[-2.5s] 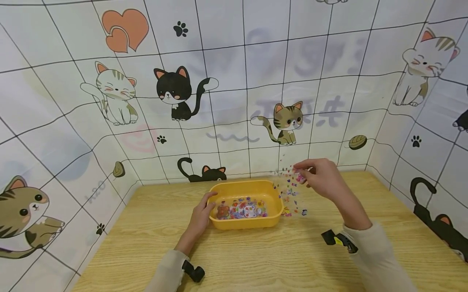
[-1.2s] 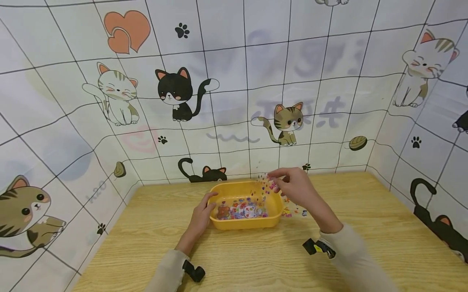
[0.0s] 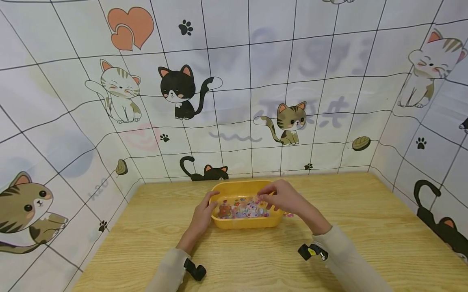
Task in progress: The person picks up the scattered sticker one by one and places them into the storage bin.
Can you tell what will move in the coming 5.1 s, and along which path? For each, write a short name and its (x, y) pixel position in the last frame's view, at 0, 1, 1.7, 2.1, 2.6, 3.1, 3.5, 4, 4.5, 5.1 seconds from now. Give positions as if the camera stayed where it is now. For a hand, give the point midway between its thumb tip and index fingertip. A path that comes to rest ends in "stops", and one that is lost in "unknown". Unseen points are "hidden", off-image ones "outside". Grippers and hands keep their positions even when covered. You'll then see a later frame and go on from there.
right hand: (262, 196) (268, 203) (268, 202) (267, 202) (264, 206) (265, 204) (267, 198) (271, 193) (278, 187) (298, 185)

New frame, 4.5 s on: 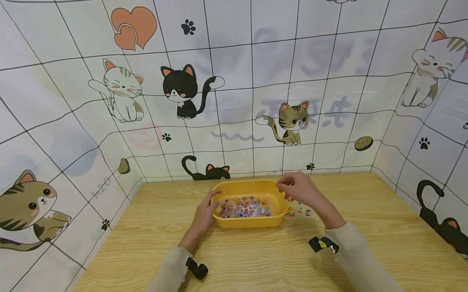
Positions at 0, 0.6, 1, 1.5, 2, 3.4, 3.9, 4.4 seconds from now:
clear sticker sheet with yellow and blue stickers: (297, 208) (297, 208) (297, 208) (297, 208) (298, 202) (304, 197) (306, 191) (305, 181)
right hand: (280, 186) (300, 185) (308, 196) (307, 201) (303, 204) (312, 193) (314, 187) (317, 179)

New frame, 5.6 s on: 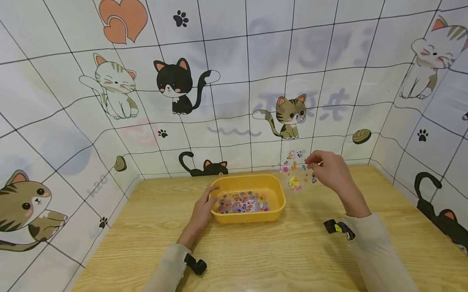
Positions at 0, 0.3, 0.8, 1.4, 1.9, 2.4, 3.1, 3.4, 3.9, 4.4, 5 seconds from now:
clear sticker sheet with yellow and blue stickers: (298, 171) (296, 170) (292, 172) (290, 174) (288, 176) (288, 178) (286, 179) (285, 181) stops
right hand: (312, 164) (310, 164) (305, 165) (303, 167) (300, 169) (298, 170) (296, 171) (294, 173) (293, 172) stops

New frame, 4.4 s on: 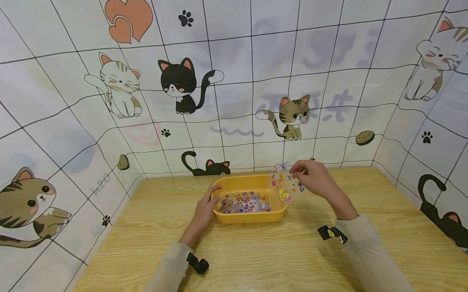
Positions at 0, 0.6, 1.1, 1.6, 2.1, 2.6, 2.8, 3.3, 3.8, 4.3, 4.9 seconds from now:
clear sticker sheet with yellow and blue stickers: (287, 182) (285, 184) (284, 185) (283, 185) (281, 185) (281, 186) (281, 186) (281, 186) (280, 189) stops
right hand: (296, 174) (294, 176) (292, 177) (292, 177) (290, 179) (290, 179) (290, 179) (290, 180) (288, 182) stops

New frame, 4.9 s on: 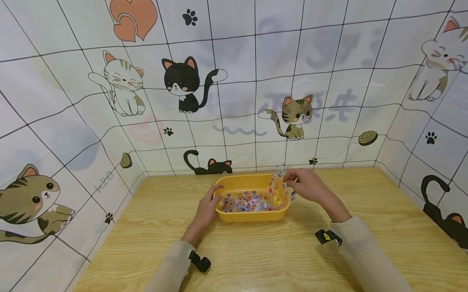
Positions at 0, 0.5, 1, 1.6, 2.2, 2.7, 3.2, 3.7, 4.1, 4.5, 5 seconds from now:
clear sticker sheet with yellow and blue stickers: (280, 189) (279, 192) (275, 193) (277, 193) (277, 193) (278, 193) (279, 193) (277, 191) (271, 188) (266, 187) (257, 195)
right hand: (289, 183) (286, 186) (281, 190) (282, 189) (283, 189) (283, 189) (284, 187) (284, 186) (283, 182) (279, 184) (268, 190)

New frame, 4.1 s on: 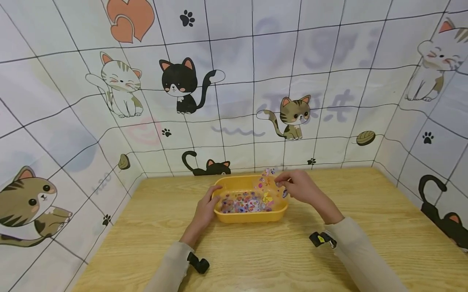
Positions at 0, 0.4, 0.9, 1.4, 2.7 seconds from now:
clear sticker sheet with yellow and blue stickers: (270, 188) (264, 188) (255, 196) (251, 198) (247, 204)
right hand: (281, 183) (277, 184) (266, 190) (264, 196) (277, 182)

